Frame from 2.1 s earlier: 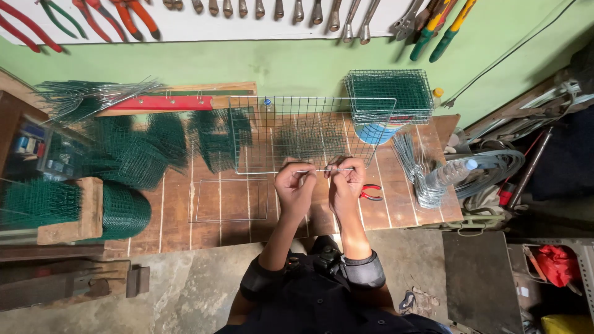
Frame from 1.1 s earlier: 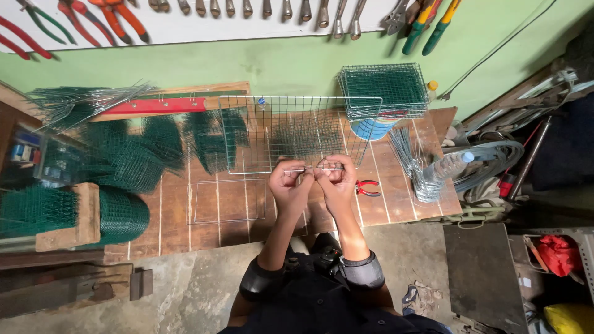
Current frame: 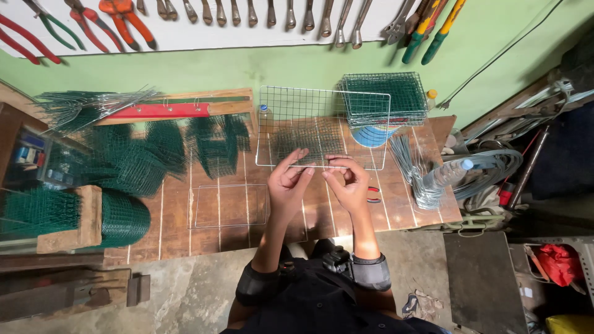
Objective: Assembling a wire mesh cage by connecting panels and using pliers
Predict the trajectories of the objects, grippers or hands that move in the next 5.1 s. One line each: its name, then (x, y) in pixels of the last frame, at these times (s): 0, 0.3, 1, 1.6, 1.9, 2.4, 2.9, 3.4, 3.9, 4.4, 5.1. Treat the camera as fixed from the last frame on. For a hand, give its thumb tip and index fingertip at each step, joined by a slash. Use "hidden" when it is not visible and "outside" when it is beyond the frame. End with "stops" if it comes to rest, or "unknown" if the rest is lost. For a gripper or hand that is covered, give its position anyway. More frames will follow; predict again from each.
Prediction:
wire mesh panel with silver frame: (322, 128) (322, 129) (323, 128) (317, 132) (314, 132) (319, 135) (302, 131) (310, 132) (310, 132) (304, 133) (302, 131)
left hand: (308, 170)/(298, 148) (311, 170)/(304, 152) (301, 167)/(239, 160) (309, 172)/(297, 147) (308, 172)/(292, 146) (309, 175)/(291, 147) (302, 169)/(284, 147) (305, 170)/(288, 147) (304, 170)/(289, 148) (301, 169)/(289, 150) (302, 170)/(282, 144)
right hand: (325, 174)/(331, 162) (324, 176)/(331, 162) (324, 174)/(337, 157) (320, 179)/(332, 159) (321, 179)/(335, 157) (324, 178)/(337, 151) (327, 172)/(332, 157) (328, 172)/(332, 167) (329, 171)/(333, 175) (324, 167)/(330, 167) (320, 170)/(328, 160)

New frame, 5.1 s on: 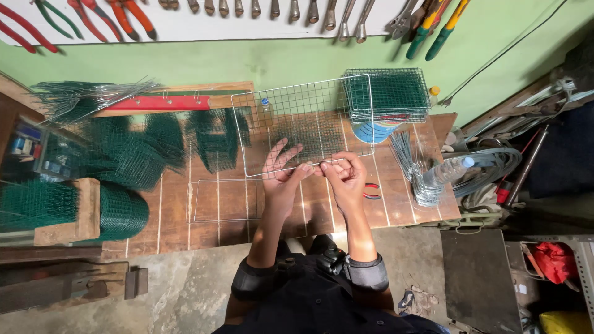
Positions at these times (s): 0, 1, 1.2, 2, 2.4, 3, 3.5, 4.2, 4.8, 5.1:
wire mesh panel with silver frame: (306, 126) (304, 122) (303, 122) (331, 117) (349, 116) (347, 119) (354, 122) (378, 126) (367, 125) (360, 122)
left hand: (305, 166)/(286, 140) (302, 163)/(286, 140) (301, 161)/(287, 138) (326, 156)/(310, 131) (345, 155)/(328, 132) (347, 156)/(329, 134) (348, 161)/(330, 137) (371, 167)/(357, 141) (363, 164)/(346, 139) (356, 163)/(340, 140)
right hand: (324, 166)/(332, 156) (336, 158)/(371, 139) (333, 158)/(376, 137) (355, 155)/(375, 127) (375, 149)/(385, 131) (369, 153)/(384, 136) (376, 161)/(389, 136) (383, 167)/(408, 139) (381, 162)/(395, 144) (396, 158)/(405, 141)

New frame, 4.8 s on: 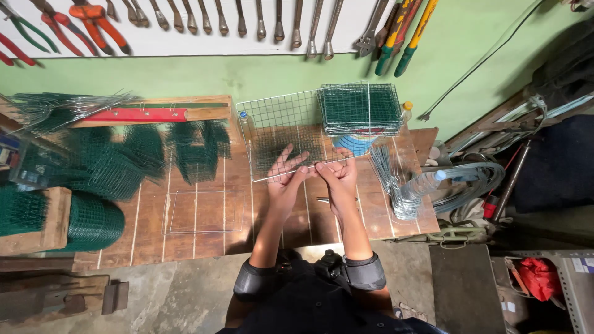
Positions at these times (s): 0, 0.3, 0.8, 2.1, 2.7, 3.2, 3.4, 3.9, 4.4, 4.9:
wire mesh panel with silver frame: (307, 131) (301, 128) (315, 132) (290, 133) (290, 133) (286, 130) (287, 130) (287, 129) (297, 134) (303, 135)
small red-handled needle-nose pliers: (327, 200) (327, 200) (327, 200) (331, 200) (326, 188) (313, 180) (311, 176) (308, 176) (308, 186) (323, 180)
left hand: (303, 167)/(291, 144) (297, 167)/(285, 145) (303, 172)/(295, 149) (288, 171)/(273, 147) (287, 169)/(273, 147) (291, 168)/(272, 147) (291, 168)/(273, 147) (290, 167)/(273, 146) (295, 170)/(296, 163) (295, 171)/(284, 147)
right hand: (320, 165)/(335, 149) (336, 162)/(345, 146) (340, 170)/(351, 149) (338, 209)/(335, 192) (330, 198)/(326, 178) (319, 183)/(309, 182) (313, 183)/(307, 178) (310, 185)/(304, 181) (312, 183)/(307, 192) (314, 186)/(318, 171)

